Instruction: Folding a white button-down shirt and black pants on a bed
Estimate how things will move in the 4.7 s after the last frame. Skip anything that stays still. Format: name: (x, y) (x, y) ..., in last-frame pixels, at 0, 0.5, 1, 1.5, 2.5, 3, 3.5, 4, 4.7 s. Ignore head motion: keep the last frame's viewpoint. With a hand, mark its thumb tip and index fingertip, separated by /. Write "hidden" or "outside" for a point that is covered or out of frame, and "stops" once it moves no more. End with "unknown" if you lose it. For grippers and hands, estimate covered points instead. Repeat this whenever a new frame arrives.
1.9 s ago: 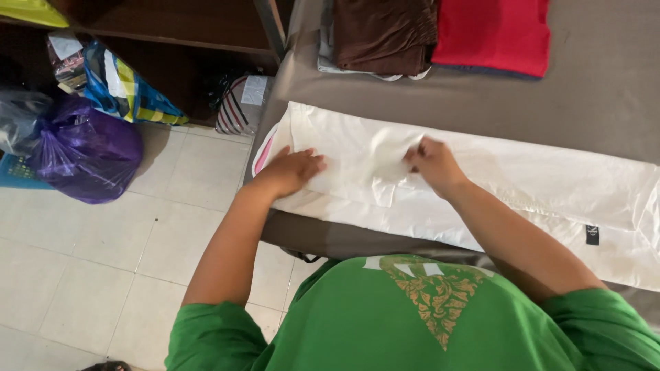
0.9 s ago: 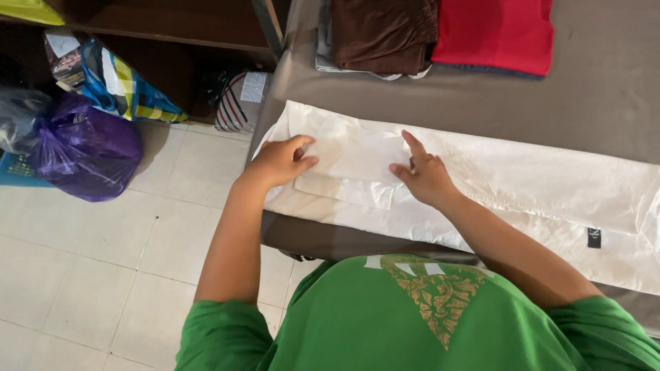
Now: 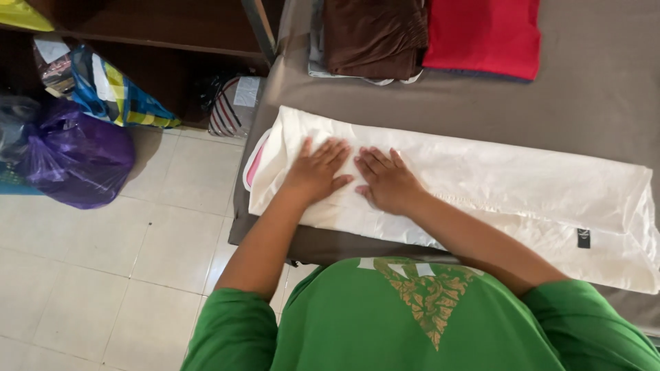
white button-down shirt: (450, 198) (445, 195) (438, 198) (435, 198) (415, 197) (427, 198) (398, 192) (394, 191) (403, 195)
left hand: (351, 178)/(349, 149) (351, 173)/(354, 155) (376, 168)/(364, 134) (389, 171)/(388, 142) (551, 266)/(564, 226) (571, 257)/(589, 233) (554, 202)/(562, 158) (541, 204)/(530, 199) (532, 210)/(514, 207)
right hand: (359, 188)/(359, 162) (358, 196)/(363, 160) (435, 167)/(443, 136) (570, 179)/(601, 171) (617, 226)/(642, 235) (633, 220)/(635, 203) (517, 241)/(524, 214) (582, 230)/(596, 215) (565, 192)/(573, 172)

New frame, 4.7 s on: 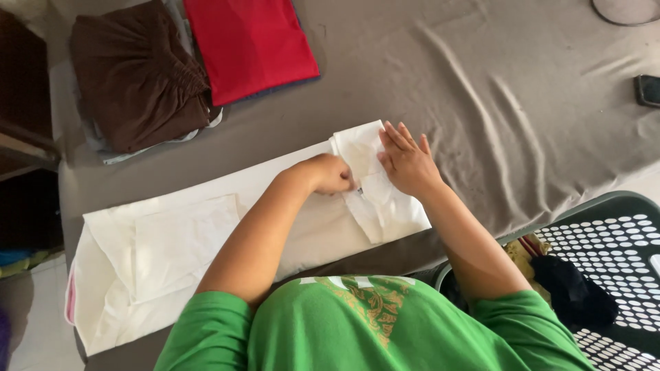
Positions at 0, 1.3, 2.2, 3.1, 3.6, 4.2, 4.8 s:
white button-down shirt: (247, 232) (241, 231) (240, 225) (243, 217) (236, 216) (244, 216) (245, 218)
left hand: (354, 190)/(345, 191) (369, 196)/(381, 178) (389, 129)/(388, 127) (389, 186)/(400, 164) (378, 227)/(387, 175) stops
right hand: (381, 156)/(382, 134) (386, 256)/(391, 209) (372, 202)/(390, 169) (364, 256)/(368, 212) (373, 214)/(393, 177) (376, 167)/(382, 145) (376, 137)/(383, 119)

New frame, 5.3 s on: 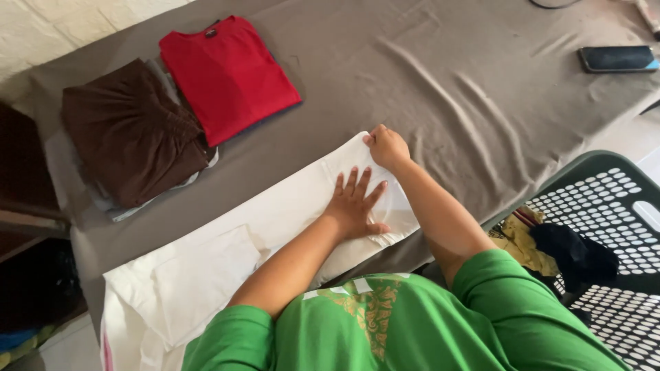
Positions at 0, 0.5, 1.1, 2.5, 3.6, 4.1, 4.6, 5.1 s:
white button-down shirt: (260, 242) (257, 241) (257, 253) (306, 219) (252, 254) (248, 263) (259, 255) (261, 251)
left hand: (390, 229)/(384, 183) (389, 229)/(381, 186) (379, 207)/(380, 190) (310, 156)/(316, 141) (222, 284)/(216, 262) (201, 298)/(174, 277) (187, 283)/(143, 257) (255, 278)/(220, 243)
right hand: (365, 137)/(373, 138) (374, 187)/(388, 153) (404, 205)/(413, 195) (370, 198)/(379, 194) (294, 225)/(292, 196) (288, 261)/(285, 217) (285, 196)/(280, 176) (241, 163)/(250, 163)

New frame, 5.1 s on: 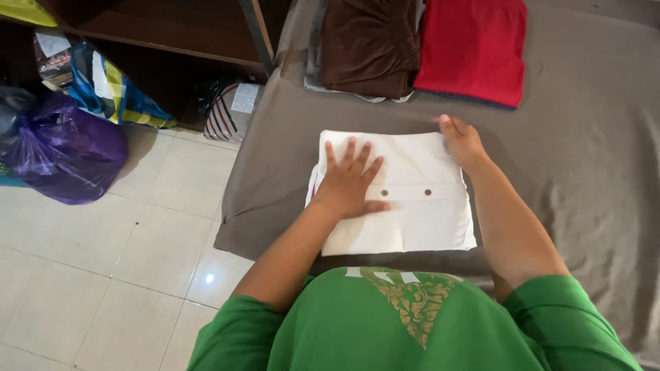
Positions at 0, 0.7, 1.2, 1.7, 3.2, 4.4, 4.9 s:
white button-down shirt: (395, 193) (390, 200) (393, 195) (392, 195) (389, 197) (384, 200) (389, 196)
left hand: (389, 208)/(381, 160) (396, 204)/(385, 163) (387, 205)/(383, 168) (388, 227)/(391, 184) (373, 212)/(376, 180) (353, 212)/(351, 180) (338, 166)/(324, 154)
right hand: (439, 115)/(437, 121) (405, 149)/(423, 128) (459, 205)/(466, 171) (457, 254)/(460, 221) (433, 195)/(461, 165) (437, 183)/(450, 168) (449, 161)/(453, 159)

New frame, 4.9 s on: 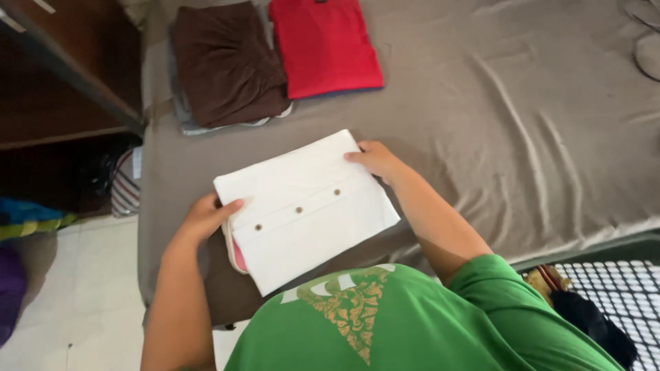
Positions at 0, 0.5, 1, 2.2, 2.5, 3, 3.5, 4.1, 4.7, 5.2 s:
white button-down shirt: (305, 209) (317, 141) (317, 199) stops
left hand: (243, 202)/(229, 195) (231, 179)/(218, 151) (258, 240)/(262, 224) (315, 208)/(302, 167) (319, 208)/(305, 177) (318, 185)/(308, 164) (318, 186)/(304, 165) (329, 258)/(324, 216) (274, 257)/(257, 224) (233, 257)/(228, 234)
right hand: (343, 157)/(348, 153) (385, 134)/(383, 106) (395, 179)/(393, 170) (347, 175)/(345, 142) (331, 164)/(340, 142) (325, 160)/(330, 146) (340, 147)/(352, 130) (344, 215)/(345, 177) (373, 185)/(386, 156) (355, 149)/(377, 121)

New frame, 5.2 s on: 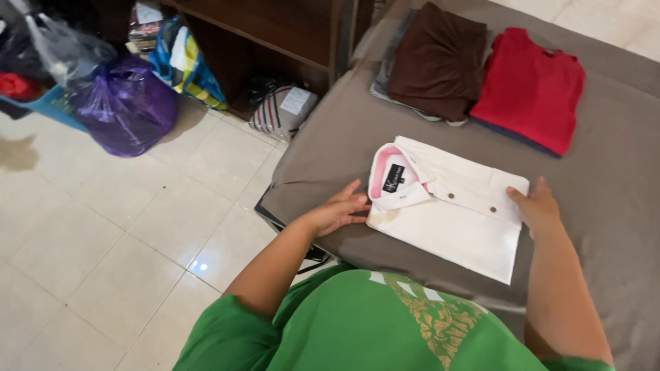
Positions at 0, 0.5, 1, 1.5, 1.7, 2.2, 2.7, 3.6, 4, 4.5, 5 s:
white button-down shirt: (448, 206) (452, 203) (454, 184) (450, 192) (444, 198) stops
left hand: (364, 199)/(358, 183) (385, 212)/(380, 166) (395, 123)/(370, 96) (404, 222)/(408, 177) (384, 221)/(395, 200) (426, 261)/(432, 219) (412, 218)/(415, 189) (431, 194)/(431, 163) (421, 182)/(415, 149) (433, 247)/(439, 210) (401, 222)/(400, 186)
right hand: (509, 189)/(545, 180) (521, 192)/(534, 181) (501, 243)/(511, 228) (503, 241)/(513, 228) (494, 255)/(502, 246) (464, 226)/(474, 212) (445, 211)/(454, 193) (453, 189)/(469, 176) (476, 183)/(498, 171) (451, 217)/(473, 203) (478, 228)/(497, 212)

